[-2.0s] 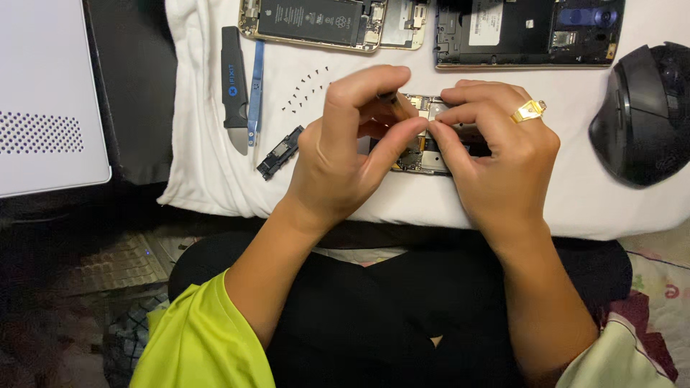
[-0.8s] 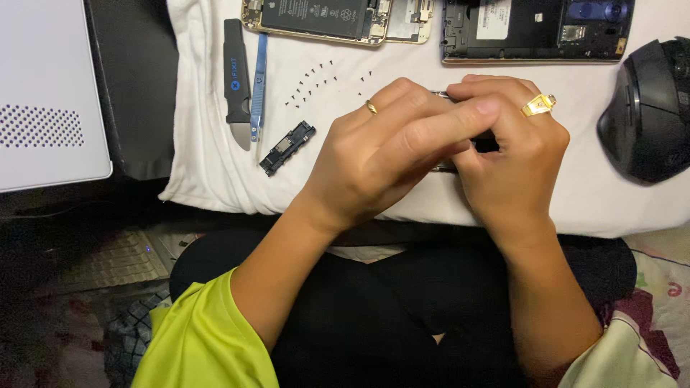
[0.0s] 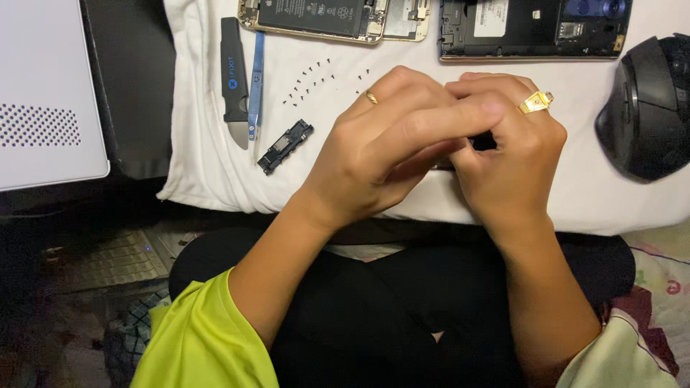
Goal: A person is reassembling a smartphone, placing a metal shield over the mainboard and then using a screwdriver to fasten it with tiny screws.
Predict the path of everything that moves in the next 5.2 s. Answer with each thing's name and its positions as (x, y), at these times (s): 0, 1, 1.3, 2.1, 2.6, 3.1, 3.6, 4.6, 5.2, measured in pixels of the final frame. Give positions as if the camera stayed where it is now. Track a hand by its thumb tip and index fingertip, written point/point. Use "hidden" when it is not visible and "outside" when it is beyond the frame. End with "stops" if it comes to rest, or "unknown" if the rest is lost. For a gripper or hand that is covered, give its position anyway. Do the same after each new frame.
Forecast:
gold precision screwdriver: hidden hidden hidden hidden (442, 122) (436, 119) (423, 106) (382, 45) (415, 55)
left hand: (459, 136)/(488, 106) (455, 130)/(469, 92) (454, 130)/(468, 90) (444, 130)/(474, 89) (445, 128)/(468, 81) (438, 131)/(467, 78) (443, 120)/(422, 70) (401, 62)/(360, 4) (425, 54)/(430, 9)
right hand: (451, 111)/(452, 97) (447, 110)/(456, 106) (443, 109)/(452, 96) (454, 109)/(450, 95) (455, 108)/(460, 122) (452, 112)/(457, 119) (443, 107)/(449, 117) stops

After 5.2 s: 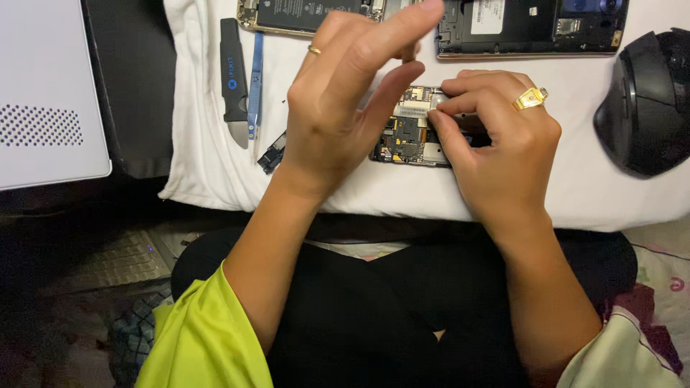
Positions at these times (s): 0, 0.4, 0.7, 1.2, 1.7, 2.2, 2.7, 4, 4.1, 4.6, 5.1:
gold precision screwdriver: (410, 54) (412, 54) (410, 55) (407, 49) (404, 47) (405, 47) (406, 42) (390, 60) (391, 60) (396, 63) (400, 67)
left hand: (420, 53)/(423, 9) (423, 53)/(431, 16) (429, 61)/(431, 14) (427, 57)/(423, 9) (421, 56)/(414, 9) (421, 55)/(418, 9) (406, 49)/(417, 7) (410, 78)/(354, 1) (409, 82)/(356, 2) (412, 82)/(363, 6) (415, 86)/(371, 9)

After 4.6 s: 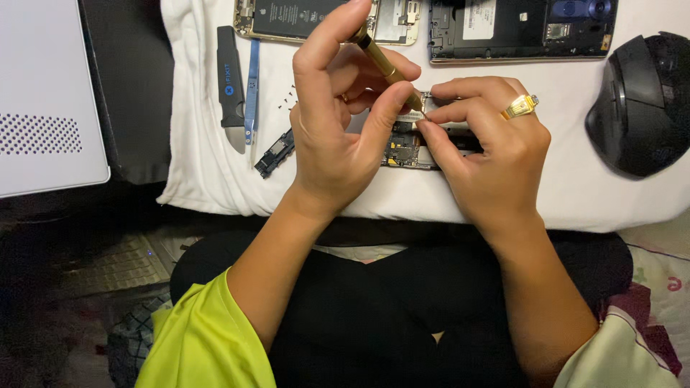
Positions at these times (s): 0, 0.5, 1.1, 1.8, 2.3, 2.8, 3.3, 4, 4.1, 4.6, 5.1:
gold precision screwdriver: (388, 69) (393, 72) (409, 111) hidden hidden hidden hidden hidden hidden hidden hidden
left hand: (405, 87)/(355, 14) (408, 91)/(362, 17) (419, 128)/(404, 77) (435, 145)/(456, 134) (440, 139)/(454, 122) (437, 132)/(453, 121) (430, 132)/(455, 126) (441, 136)/(448, 124) (433, 131)/(448, 120) (433, 134)/(459, 128) (443, 141)/(442, 118)
right hand: (424, 111)/(437, 123) (423, 111)/(436, 124) (414, 170)/(428, 102) (415, 162)/(429, 105) (415, 164)/(430, 105) (414, 166)/(430, 102) (414, 164)/(433, 109) stops

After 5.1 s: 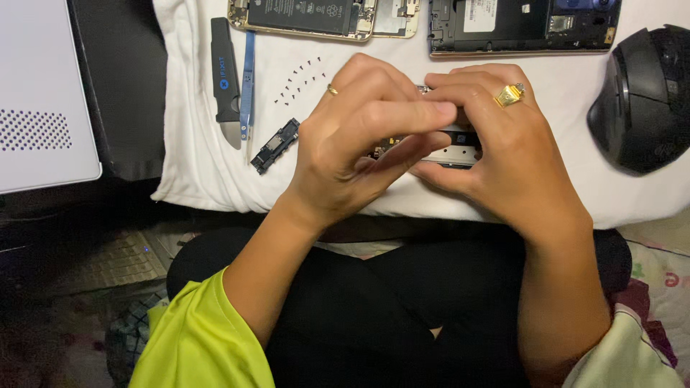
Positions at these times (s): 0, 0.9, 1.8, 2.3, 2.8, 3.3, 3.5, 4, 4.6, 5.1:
gold precision screwdriver: hidden hidden (392, 82) (400, 84) (376, 47) (378, 45) (398, 56) (400, 47) (398, 44) (394, 41)
left hand: (445, 135)/(445, 110) (435, 129)/(452, 90) (410, 105)/(373, 40) (413, 103)/(381, 38) (383, 58)/(358, 10) (384, 57)/(366, 6) (399, 64)/(403, 15) (396, 60)/(408, 10) (390, 60)/(402, 1) (394, 63)/outside
right hand: (417, 159)/(431, 101) (417, 158)/(433, 89) (416, 132)/(429, 117) (418, 122)/(431, 128) (429, 115)/(441, 117) stops

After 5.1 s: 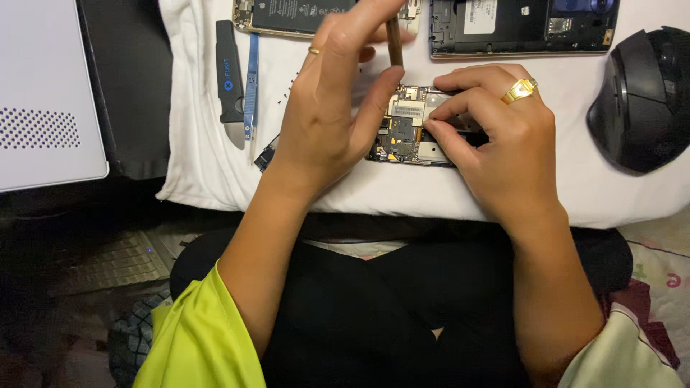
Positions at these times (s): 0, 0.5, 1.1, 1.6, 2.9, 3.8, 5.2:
gold precision screwdriver: (395, 45) (382, 65) (404, 89) (407, 90) hidden hidden hidden
left hand: (394, 67)/(390, 5) (395, 80)/(360, 13) (410, 109)/(394, 45) (411, 110)/(398, 44) (427, 132)/(454, 100) (438, 127)/(459, 118) (413, 125)/(455, 116)
right hand: (430, 114)/(441, 120) (429, 115)/(442, 120) (430, 113)/(444, 122) (429, 114)/(443, 123) (440, 119)/(440, 96) (435, 113)/(446, 119) (445, 117)/(441, 109)

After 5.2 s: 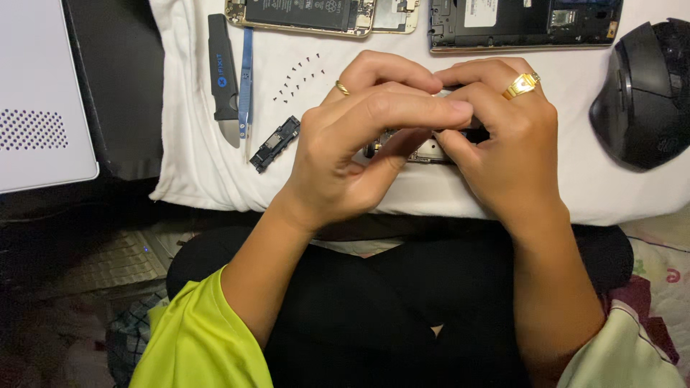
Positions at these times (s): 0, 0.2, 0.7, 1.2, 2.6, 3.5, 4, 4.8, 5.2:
left hand: (412, 120)/(455, 110) (447, 130)/(450, 111) (450, 141)/(457, 111) (450, 138)/(450, 117) (439, 127)/(450, 109) (426, 120)/(455, 91) (431, 116)/(453, 81) (380, 46)/outside (383, 47)/outside
right hand: (444, 112)/(440, 103) (433, 108)/(443, 116) (440, 108)/(446, 115) (439, 107)/(443, 117) (448, 111)/(442, 103) (447, 104)/(438, 94) (439, 112)/(438, 89) (429, 109)/(440, 117) (429, 110)/(440, 116)

